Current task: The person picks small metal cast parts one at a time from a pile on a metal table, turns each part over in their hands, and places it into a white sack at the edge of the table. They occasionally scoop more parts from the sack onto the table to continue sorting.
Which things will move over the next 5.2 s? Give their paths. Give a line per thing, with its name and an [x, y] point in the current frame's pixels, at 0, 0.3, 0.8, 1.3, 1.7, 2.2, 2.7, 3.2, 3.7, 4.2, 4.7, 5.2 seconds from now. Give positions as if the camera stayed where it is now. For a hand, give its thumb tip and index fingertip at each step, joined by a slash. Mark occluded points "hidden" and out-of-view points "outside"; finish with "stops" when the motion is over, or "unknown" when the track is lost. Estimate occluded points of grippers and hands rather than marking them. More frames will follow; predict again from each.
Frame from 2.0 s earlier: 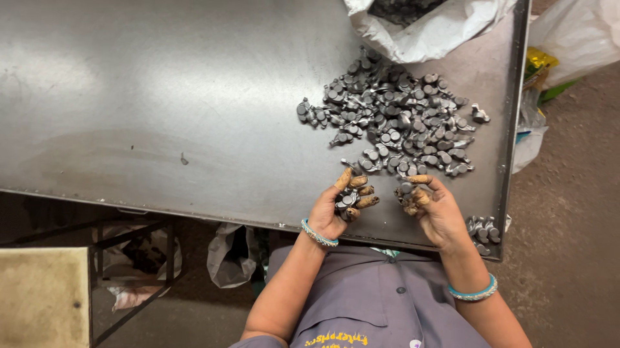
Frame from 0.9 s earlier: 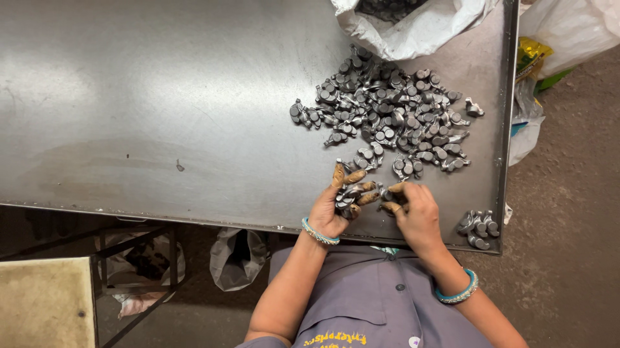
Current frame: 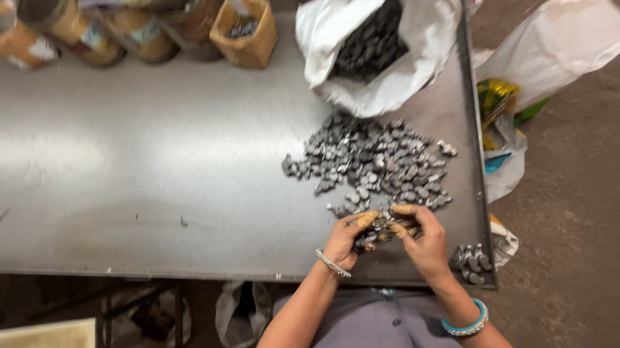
handful of metal cast parts: [368, 235] [379, 101] hidden hidden hidden hidden hidden hidden hidden hidden hidden hidden
handful of metal cast parts: hidden hidden hidden hidden hidden hidden hidden [379, 253] [359, 251] [357, 250] [353, 245] [368, 252]
left hand: [369, 215]/[376, 214] [365, 75]/[378, 70] [364, 217]/[357, 186] [361, 240]/[354, 228] [374, 229]/[383, 229] [357, 217]/[342, 185] [362, 227]/[356, 201] [374, 225]/[389, 232] [374, 234]/[379, 230] [367, 235]/[374, 228] [370, 238]/[375, 220] [368, 224]/[385, 230]
right hand: [397, 226]/[399, 211] [376, 224]/[374, 206] [395, 246]/[392, 226] [398, 239]/[400, 223] [406, 238]/[400, 229] [390, 241]/[402, 217] [402, 245]/[401, 228] [400, 239]/[399, 223] [418, 218]/[417, 204] [400, 219]/[368, 203] [434, 228]/[432, 212] [404, 233]/[397, 221]

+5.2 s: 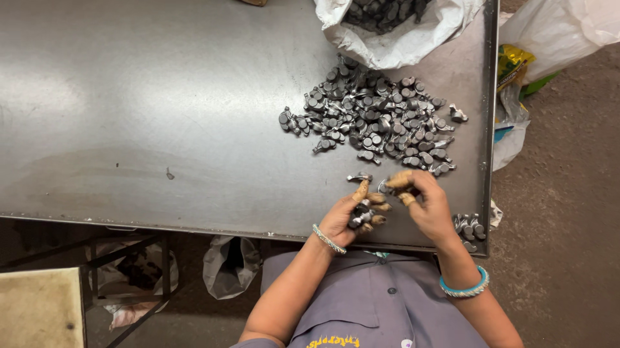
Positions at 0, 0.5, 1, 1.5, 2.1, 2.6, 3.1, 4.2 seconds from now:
handful of metal cast parts: [359, 216] [343, 205] [343, 206] [341, 176] hidden hidden hidden hidden
small metal cast part: [386, 187] [397, 194] hidden hidden hidden hidden hidden hidden
small metal cast part: [359, 178] [359, 178] [362, 176] [395, 167] hidden hidden hidden hidden
left hand: [362, 188]/[378, 195] [345, 178]/[364, 182] [339, 184]/[356, 183] [334, 151]/[357, 153] [333, 141]/[325, 90] [347, 179]/[348, 147] [382, 212]/[380, 193] [360, 192]/[348, 174]
right hand: [398, 199]/[393, 186] [402, 199]/[402, 186] [374, 184]/[369, 166] [404, 169]/[400, 160] [367, 167]/[358, 154] [394, 205]/[391, 195] [408, 199]/[407, 188] [393, 204]/[394, 188]

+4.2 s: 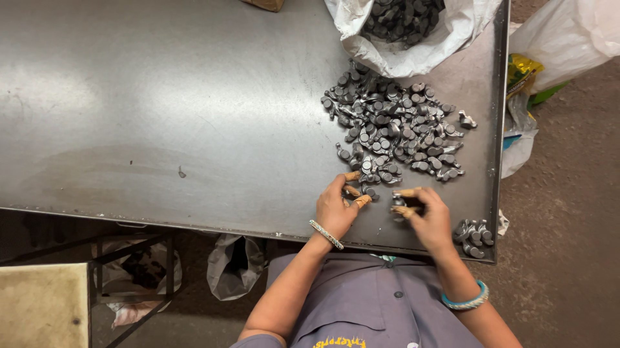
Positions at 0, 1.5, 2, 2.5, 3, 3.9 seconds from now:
handful of metal cast parts: hidden [361, 212] [348, 193] [362, 203] [370, 222] [386, 101]
small metal cast part: hidden hidden [400, 203] [414, 201] hidden hidden
left hand: [367, 196]/[356, 178] [368, 186]/[376, 190] [366, 192]/[357, 176] [379, 206]/[375, 190] [370, 195]/[383, 206] [379, 76]/[386, 71]
right hand: [399, 209]/[400, 193] [394, 193]/[393, 177] [394, 215]/[404, 195] [428, 200]/[418, 195] [402, 200]/[388, 185] [436, 119]/[437, 102]

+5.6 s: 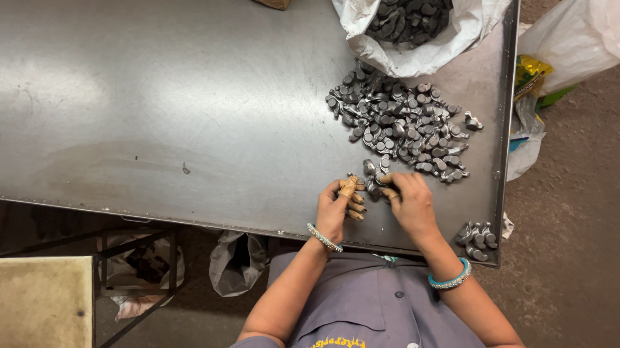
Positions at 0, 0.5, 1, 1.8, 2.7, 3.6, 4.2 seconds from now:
handful of metal cast parts: [347, 201] [365, 206] [359, 200] [363, 205] [342, 206] [375, 223] [338, 198]
small metal cast part: [381, 180] [391, 199] hidden hidden hidden hidden hidden
small metal cast part: [385, 162] [385, 162] [387, 167] [418, 201] hidden hidden hidden
left hand: [351, 183]/[360, 184] [387, 207]/[384, 201] [352, 182]/[367, 191] [384, 199]/[385, 176] [355, 194]/[362, 184] [386, 197]/[393, 210] [349, 187]/[354, 183]
right hand: [386, 190]/[386, 178] [412, 199]/[407, 197] [404, 178]/[391, 160] [425, 207]/[426, 198] [399, 181]/[397, 167] [416, 207]/[416, 194] [391, 205]/[376, 189]

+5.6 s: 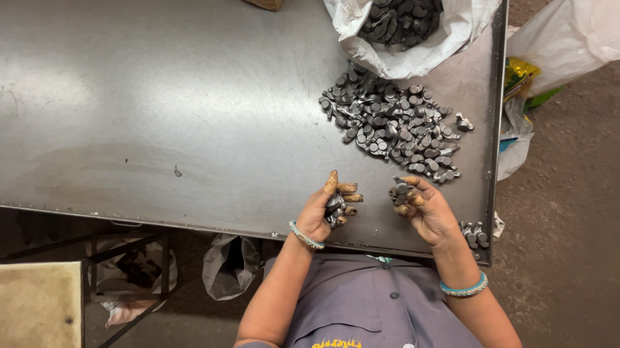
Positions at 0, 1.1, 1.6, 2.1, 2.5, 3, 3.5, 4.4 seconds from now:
small metal cast part: hidden hidden hidden hidden hidden [410, 199] [420, 201] [403, 214]
left hand: [332, 175]/[351, 188] [341, 143]/[352, 100] [346, 190]/[361, 155] [344, 195]/[357, 155] [353, 204]/[353, 160] [367, 207]/[362, 177] [372, 211]/[366, 184] [388, 220]/[390, 205]
right hand: [414, 192]/[405, 182] [367, 162]/[361, 133] [402, 212]/[395, 191] [405, 217]/[412, 195] [381, 191]/[390, 173] [408, 207]/[422, 192] [428, 204]/[416, 196] [423, 203]/[418, 203]

